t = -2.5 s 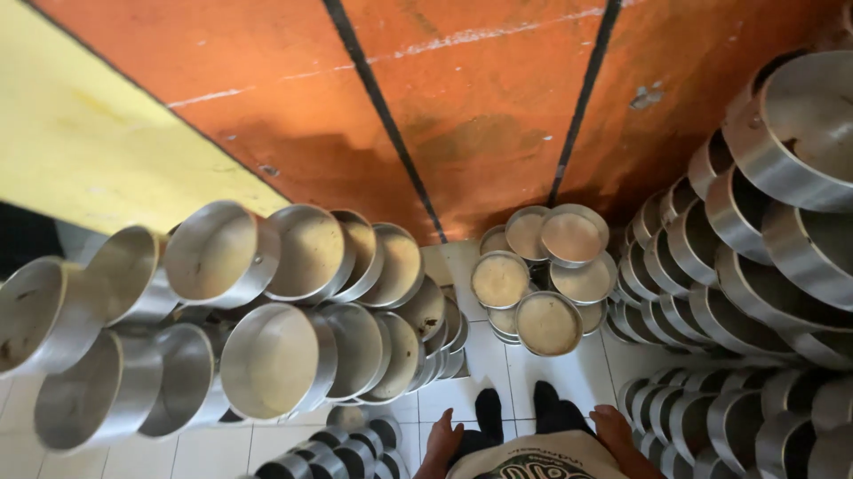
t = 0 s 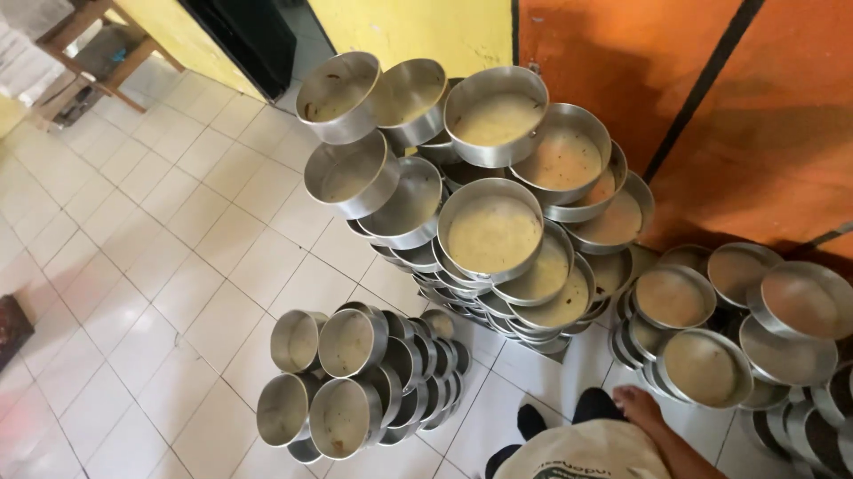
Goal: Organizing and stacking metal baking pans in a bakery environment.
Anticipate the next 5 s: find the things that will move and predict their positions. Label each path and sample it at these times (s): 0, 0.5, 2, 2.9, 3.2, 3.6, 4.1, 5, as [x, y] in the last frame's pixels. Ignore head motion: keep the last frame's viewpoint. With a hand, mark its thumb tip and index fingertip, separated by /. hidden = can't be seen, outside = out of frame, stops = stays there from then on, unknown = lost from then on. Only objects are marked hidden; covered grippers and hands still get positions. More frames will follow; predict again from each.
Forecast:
round aluminum baking pan: [497, 116] [497, 116] [505, 94] [508, 93] [517, 97] [539, 102] [629, 110] [837, 165]
left hand: [466, 459]/[477, 458] [439, 305]/[453, 302] [472, 99]/[457, 98] [467, 98]/[450, 93] [475, 102]/[458, 95] [496, 107]/[478, 94] [587, 106]/[567, 87] [801, 158]/[782, 131]
right hand: [611, 389]/[612, 390] [654, 297]/[647, 307] [537, 75]/[548, 51] [537, 78]/[549, 53] [550, 85]/[564, 58] [573, 95]/[595, 64] [677, 114]/[710, 79] outside

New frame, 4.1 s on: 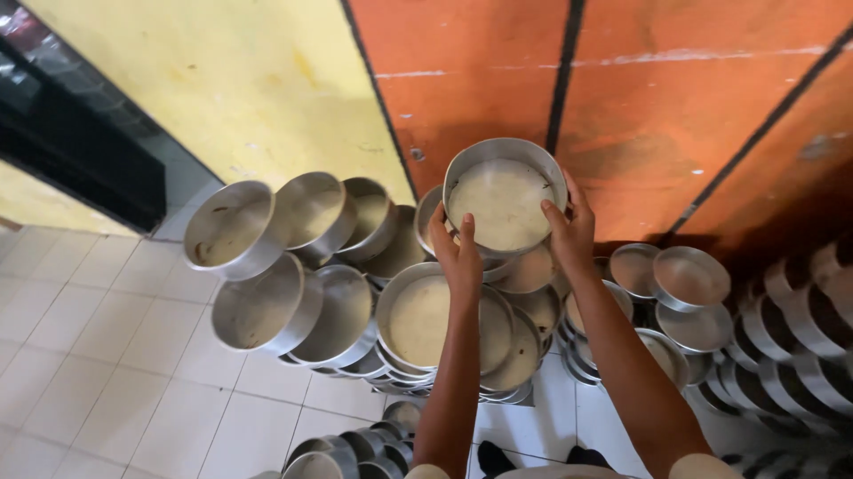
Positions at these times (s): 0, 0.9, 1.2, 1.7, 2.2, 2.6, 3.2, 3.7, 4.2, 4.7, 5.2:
round aluminum baking pan: [505, 197] [664, 205] [679, 208] [691, 219] [682, 236] [649, 253] [628, 268] [624, 262] [628, 253] [629, 253] [623, 261]
left hand: [468, 216]/[445, 200] [652, 218]/[629, 196] [669, 219]/[646, 198] [683, 219]/[668, 202] [681, 229]/[667, 213] [645, 246]/[634, 232] [610, 254]/[608, 250] [602, 248]/[598, 245] [610, 237]/[605, 232] [612, 233]/[606, 228] [620, 245]/[606, 236]
right hand: [545, 202]/[559, 168] [748, 215]/[775, 184] [769, 216]/[791, 188] [775, 228]/[809, 202] [763, 242]/[784, 220] [727, 251]/[739, 232] [688, 259]/[700, 245] [677, 255]/[687, 251] [680, 248]/[688, 243] [683, 248]/[690, 245] [688, 256]/[689, 255]

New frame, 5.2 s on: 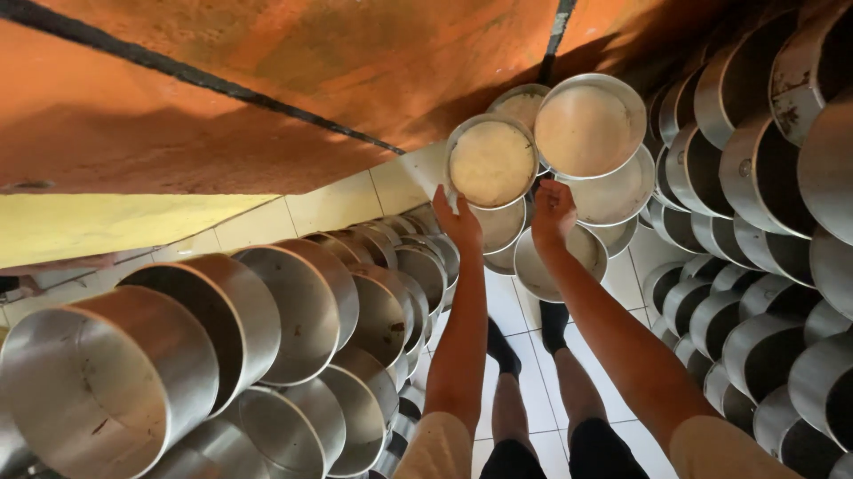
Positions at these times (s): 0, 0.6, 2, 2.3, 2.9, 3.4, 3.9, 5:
round aluminum baking pan with specks: [107, 386] [107, 386] [107, 386] [107, 386] [107, 386] [107, 386] [142, 401] outside
left hand: [460, 195]/[440, 185] [473, 253]/[470, 244] outside outside outside outside outside outside
right hand: [543, 187]/[544, 183] [524, 229]/[523, 227] [421, 394]/[412, 387] [385, 439]/[375, 430] [299, 410]/[297, 386] [166, 416]/[183, 331] [141, 404]/[169, 322] [200, 440]/[197, 396]

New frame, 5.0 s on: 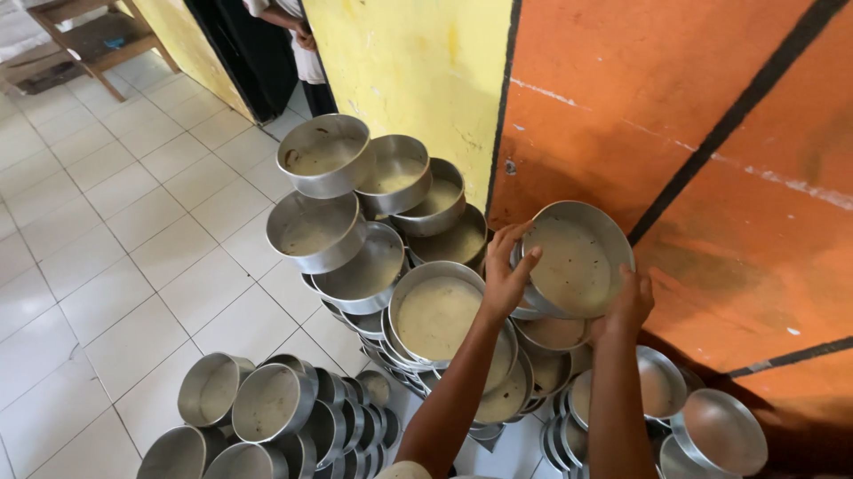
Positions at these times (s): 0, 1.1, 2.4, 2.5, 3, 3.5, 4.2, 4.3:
round aluminum baking pan with specks: [573, 259] [700, 352] outside outside outside outside outside outside
left hand: [538, 251]/[528, 223] [654, 335]/[634, 305] [730, 458]/[692, 396] [736, 468]/[710, 413] outside/[788, 471] outside/[755, 470] [682, 476]/[673, 451] [685, 478]/[677, 453]
right hand: [627, 267]/[627, 258] [774, 367]/[775, 345] outside outside outside outside outside outside

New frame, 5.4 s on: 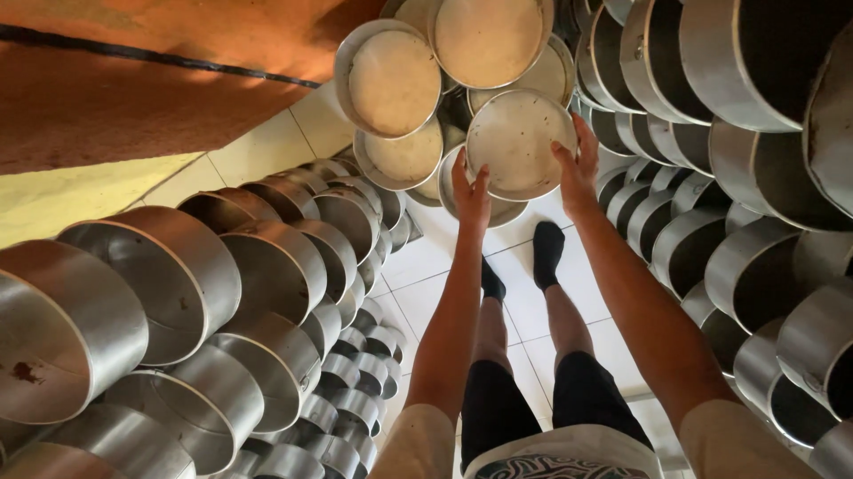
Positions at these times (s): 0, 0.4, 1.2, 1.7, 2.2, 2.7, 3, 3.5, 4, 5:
round aluminum baking pan with specks: [521, 144] [519, 137] [520, 122] [488, 175] stops
left hand: [485, 168]/[465, 149] [482, 168]/[461, 150] [489, 169]/[471, 154] [485, 216]/[468, 200] [467, 269]/[455, 257] [445, 295]/[438, 284] [405, 339]/[400, 326] [342, 449]/[342, 430] outside outside
right hand: [555, 146]/[576, 117] [553, 145]/[577, 112] [551, 149]/[572, 125] [556, 198]/[577, 177] [534, 241]/[550, 218] [523, 266]/[515, 257] [509, 275]/[502, 269] [446, 269]/[438, 265] [334, 359]/[322, 354] [142, 449]/[116, 422]

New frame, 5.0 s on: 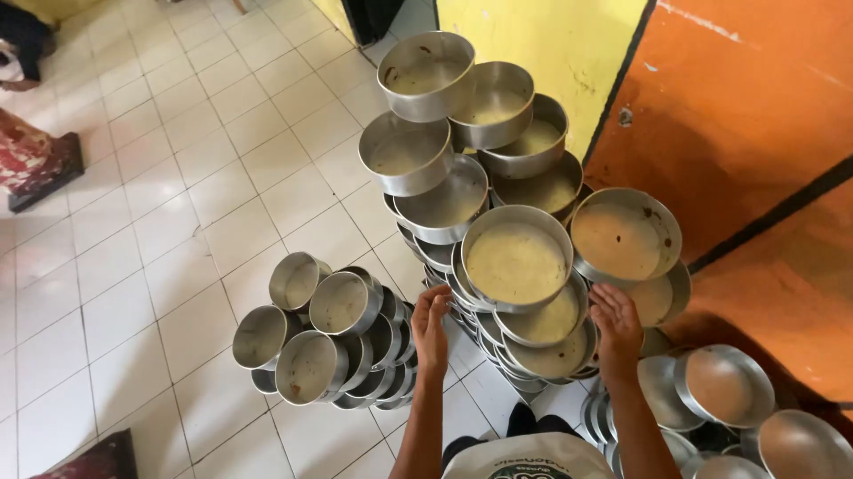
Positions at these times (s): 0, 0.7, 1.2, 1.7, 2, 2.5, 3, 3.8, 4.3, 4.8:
round aluminum baking pan: [517, 258] [509, 259] [515, 269] [527, 270] [538, 274] [561, 292] [592, 338] outside outside outside
left hand: [438, 297]/[448, 290] [455, 258]/[448, 241] [476, 253]/[465, 233] [485, 253]/[476, 230] [489, 250]/[489, 231] [512, 263]/[515, 240] [553, 299]/[562, 272] [739, 466]/[752, 436] outside outside
right hand: [598, 308]/[605, 286] [561, 265]/[583, 238] [550, 263]/[573, 239] [554, 266]/[574, 240] [571, 270]/[590, 246] [601, 290]/[620, 270] [643, 356]/[667, 338] outside outside outside

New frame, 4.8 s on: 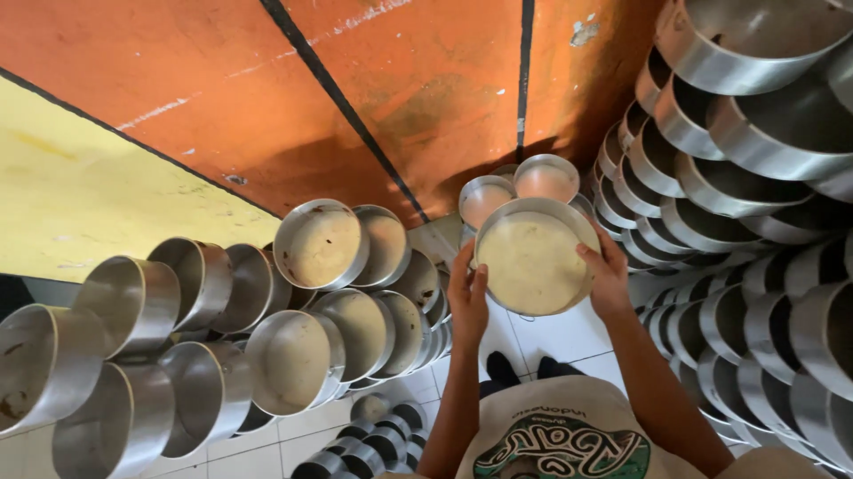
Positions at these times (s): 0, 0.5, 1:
left hand: [481, 267]/[471, 243] [489, 256]/[481, 233] [500, 251]/[487, 235]
right hand: [580, 249]/[582, 218] [595, 242]/[599, 225] [575, 244]/[586, 217]

